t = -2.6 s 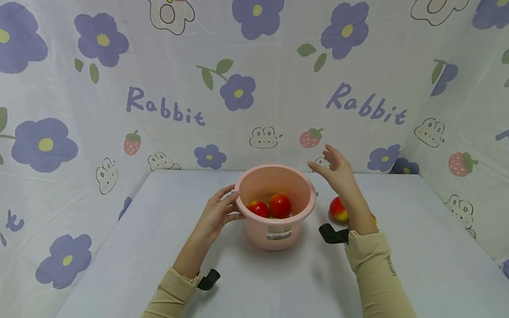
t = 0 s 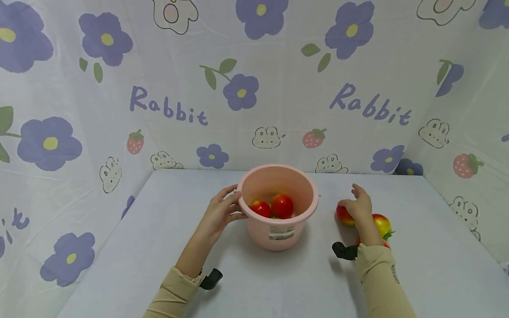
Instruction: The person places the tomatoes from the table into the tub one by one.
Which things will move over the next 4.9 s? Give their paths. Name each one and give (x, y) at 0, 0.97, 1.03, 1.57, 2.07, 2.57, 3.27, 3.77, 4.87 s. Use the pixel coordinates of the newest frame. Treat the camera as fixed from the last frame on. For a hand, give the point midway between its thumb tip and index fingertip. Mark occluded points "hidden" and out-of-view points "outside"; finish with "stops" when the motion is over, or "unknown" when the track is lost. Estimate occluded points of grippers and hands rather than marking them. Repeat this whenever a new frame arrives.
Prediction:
red and yellow tomato: (346, 213) (344, 207) (344, 205) (342, 192) (340, 178) (334, 163) (307, 147) (287, 145) (293, 209)
right hand: (343, 190) (341, 185) (341, 184) (339, 171) (337, 158) (331, 144) (305, 130) (285, 128) (265, 138)

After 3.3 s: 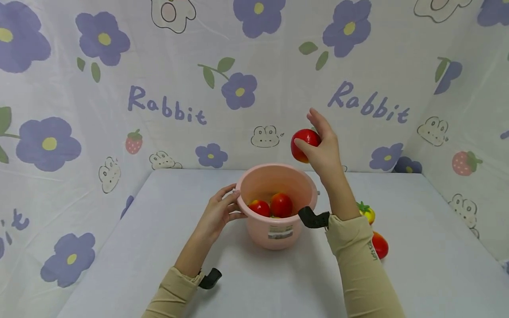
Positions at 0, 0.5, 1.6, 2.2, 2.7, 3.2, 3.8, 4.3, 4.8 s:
red and yellow tomato: (305, 146) (285, 143) (293, 208) stops
right hand: (303, 128) (283, 127) (264, 136) (275, 139) (294, 144) (316, 152) (337, 165) (351, 177) (360, 191)

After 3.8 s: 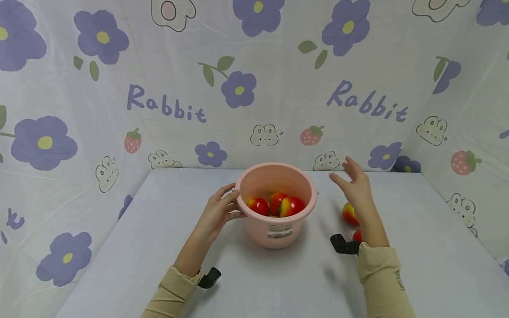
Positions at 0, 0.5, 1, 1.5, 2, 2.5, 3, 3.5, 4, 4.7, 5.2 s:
yellow-topped tomato with green stem: (351, 215) (351, 215) (351, 215) (356, 213) (356, 212) (356, 212) (354, 201) (350, 183) (343, 170) (318, 152) (301, 146)
right hand: (336, 164) (350, 176) (359, 190) (355, 198) (354, 199) (356, 198) (353, 188) (351, 172) (344, 158) (321, 143) (305, 138)

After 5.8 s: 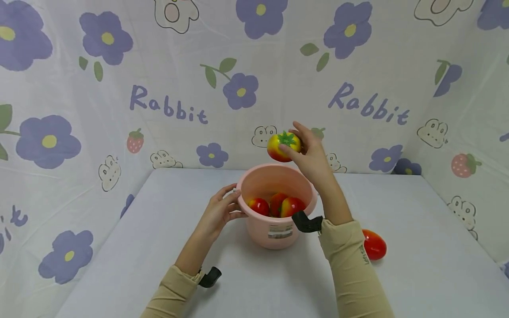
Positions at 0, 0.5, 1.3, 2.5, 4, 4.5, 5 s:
yellow-topped tomato with green stem: (284, 147) (272, 146) (268, 188) stops
red tomato: (374, 245) (374, 245) (374, 245) (374, 245) (374, 245) (374, 245) (367, 236)
right hand: (288, 137) (277, 137) (275, 136) (312, 152) (350, 190) (358, 203) (360, 212)

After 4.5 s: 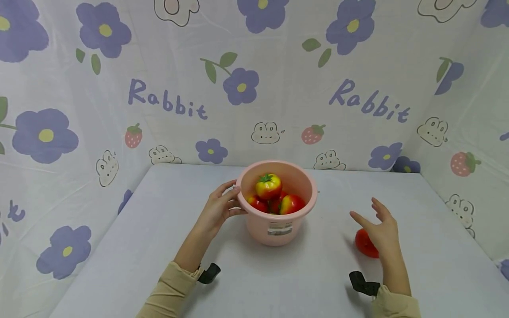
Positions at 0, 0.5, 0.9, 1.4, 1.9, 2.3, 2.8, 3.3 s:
red tomato: (367, 243) (368, 233) (366, 232) (364, 216) (357, 192) (348, 177) (331, 162) (310, 153)
right hand: (357, 201) (359, 209) (360, 212) (357, 197) (351, 175) (342, 161) (325, 149) (304, 142)

